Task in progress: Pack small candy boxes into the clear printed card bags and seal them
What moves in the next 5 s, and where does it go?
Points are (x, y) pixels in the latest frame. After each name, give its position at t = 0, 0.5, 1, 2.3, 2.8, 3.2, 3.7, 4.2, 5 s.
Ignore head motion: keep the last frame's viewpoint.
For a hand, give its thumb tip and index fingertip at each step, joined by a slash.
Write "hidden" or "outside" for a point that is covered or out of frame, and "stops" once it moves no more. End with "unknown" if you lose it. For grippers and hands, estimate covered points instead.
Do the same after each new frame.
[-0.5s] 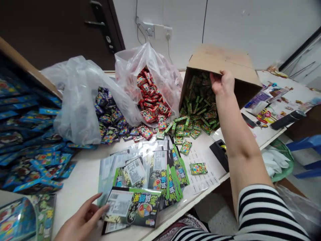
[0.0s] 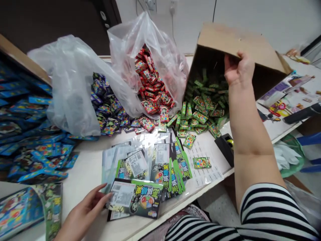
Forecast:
large brown cardboard box: (233, 74) (193, 163) stops
clear printed card bag: (135, 199) (135, 199) (135, 198) (142, 207) (144, 199) (143, 206) (143, 211) (143, 213) (140, 212)
small green candy box: hidden (216, 121) (212, 121) (172, 175) (170, 186) (164, 205) (163, 207) (163, 203) hidden
left hand: (112, 193)/(108, 185) (102, 206)/(101, 195) (110, 210)/(109, 196) (150, 223)/(142, 185) (144, 218)/(141, 183) (144, 222)/(137, 188) (146, 233)/(142, 191) (143, 238)/(142, 193) (146, 228)/(138, 190)
right hand: (228, 45)/(233, 50) (214, 126)/(215, 120) (215, 123)/(217, 118) (169, 188)/(163, 166) (172, 197)/(166, 174) (170, 210)/(151, 204) (171, 213)/(150, 200) (170, 210)/(150, 195) (162, 225)/(148, 191)

